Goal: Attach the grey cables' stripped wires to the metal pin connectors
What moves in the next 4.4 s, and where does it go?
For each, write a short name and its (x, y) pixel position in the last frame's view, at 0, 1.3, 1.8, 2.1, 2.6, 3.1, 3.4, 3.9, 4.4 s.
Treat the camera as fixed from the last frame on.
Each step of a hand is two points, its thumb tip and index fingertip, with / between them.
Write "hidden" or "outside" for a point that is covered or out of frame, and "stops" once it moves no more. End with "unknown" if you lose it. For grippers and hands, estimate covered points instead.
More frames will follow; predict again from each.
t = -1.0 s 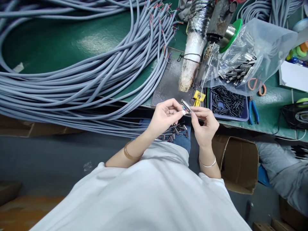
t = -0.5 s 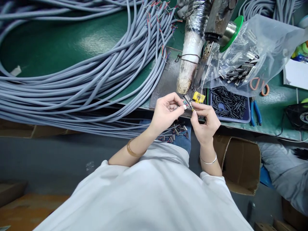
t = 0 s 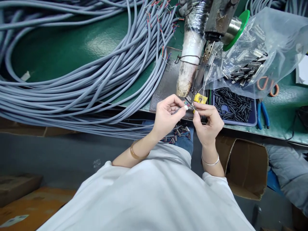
grey cable with metal pin connector: (189, 103) (188, 107) (188, 103) (189, 102) (189, 103) (192, 109) (191, 120) (177, 119) (192, 178)
thin silver wire: (205, 85) (203, 93) (205, 85) (205, 86) (205, 87) (203, 91) (200, 100) (197, 123) (234, 96)
left hand: (190, 107)/(183, 109) (188, 114)/(183, 115) (189, 110)/(184, 111) (188, 108)/(185, 111) (189, 109)/(184, 111) (190, 120)/(189, 119) (183, 131)/(184, 129) (170, 131)/(173, 127) (187, 176)/(186, 178)
right hand: (195, 113)/(196, 115) (202, 116)/(202, 116) (193, 113)/(193, 115) (192, 111)/(193, 112) (193, 113)/(193, 116) (194, 115)/(196, 117) (193, 122)/(196, 125) (172, 138)/(175, 140) (233, 111)/(233, 112)

